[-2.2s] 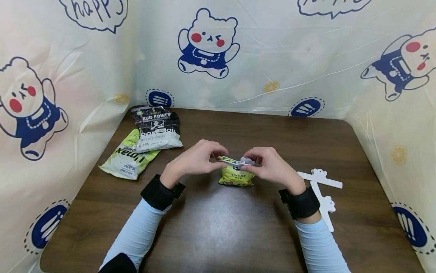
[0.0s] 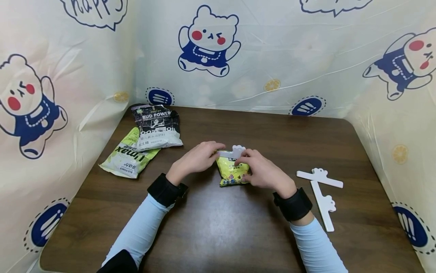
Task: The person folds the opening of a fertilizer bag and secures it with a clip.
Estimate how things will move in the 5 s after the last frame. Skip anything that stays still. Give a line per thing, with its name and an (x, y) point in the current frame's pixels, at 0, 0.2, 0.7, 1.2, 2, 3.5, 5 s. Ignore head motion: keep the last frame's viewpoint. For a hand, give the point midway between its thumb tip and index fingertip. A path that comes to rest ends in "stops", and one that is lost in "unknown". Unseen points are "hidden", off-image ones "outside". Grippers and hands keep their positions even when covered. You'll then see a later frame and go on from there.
small yellow fertilizer bag: (232, 170) (231, 170) (230, 172) (230, 170) (240, 159) (257, 146) (264, 136)
white bag clip: (236, 154) (236, 153) (233, 154) (234, 154) (249, 148) (262, 137) (269, 128)
left hand: (216, 151) (217, 151) (215, 157) (211, 154) (207, 167) stops
right hand: (232, 174) (230, 177) (228, 176) (230, 175) (233, 171) (244, 160) (251, 152)

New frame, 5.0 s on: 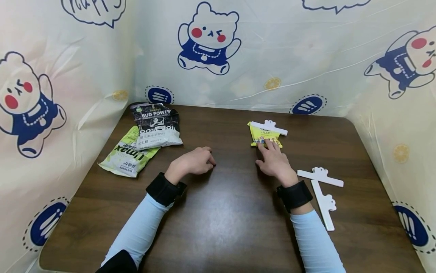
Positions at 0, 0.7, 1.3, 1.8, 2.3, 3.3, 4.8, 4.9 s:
black and white fertilizer bag: (157, 124) (157, 124) (157, 124) (157, 124) (157, 124) (157, 124) (178, 125) (180, 125)
left hand: (207, 166) (207, 166) (207, 166) (207, 166) (207, 157) (160, 133) (173, 138) (175, 138)
right hand: (251, 151) (254, 146) (254, 145) (254, 146) (241, 159) (237, 163) unknown

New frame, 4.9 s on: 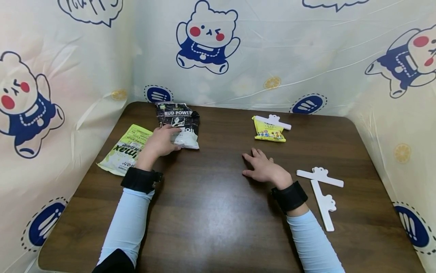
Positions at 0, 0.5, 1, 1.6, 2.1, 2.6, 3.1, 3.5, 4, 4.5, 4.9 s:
black and white fertilizer bag: (178, 125) (186, 128) (194, 132) (194, 132) (198, 137) (201, 141) (201, 143) (204, 148) (209, 155) (215, 163) (220, 169)
left hand: (173, 138) (182, 141) (194, 143) (196, 142) (201, 148) (206, 149) (207, 151) (211, 158) (217, 166) (224, 176) (228, 182)

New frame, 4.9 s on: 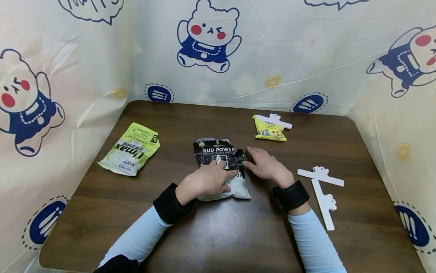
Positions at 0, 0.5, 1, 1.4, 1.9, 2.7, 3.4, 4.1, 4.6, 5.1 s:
black and white fertilizer bag: (221, 168) (225, 174) (229, 185) (231, 186) (231, 188) (229, 182) (226, 171) stops
left hand: (229, 181) (233, 188) (237, 200) (231, 161) (222, 158) (220, 154) (219, 155) (216, 151) (220, 160) (223, 166)

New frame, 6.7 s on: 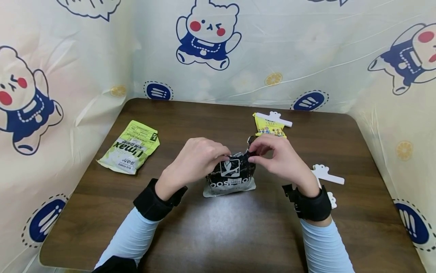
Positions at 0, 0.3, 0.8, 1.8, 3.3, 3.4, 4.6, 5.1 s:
black and white fertilizer bag: (230, 174) (229, 165) (228, 167) (232, 171) (232, 175) (231, 175) stops
right hand: (244, 156) (236, 152) (232, 154) (236, 160) (233, 161) (233, 162) (231, 159) (228, 159)

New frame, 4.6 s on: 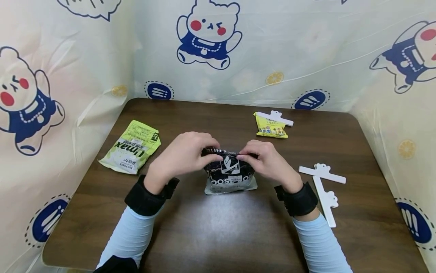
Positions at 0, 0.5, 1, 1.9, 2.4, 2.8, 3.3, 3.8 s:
left hand: (214, 155) (224, 159) (225, 159) (223, 155) (226, 158) (219, 158) (217, 153) (223, 153)

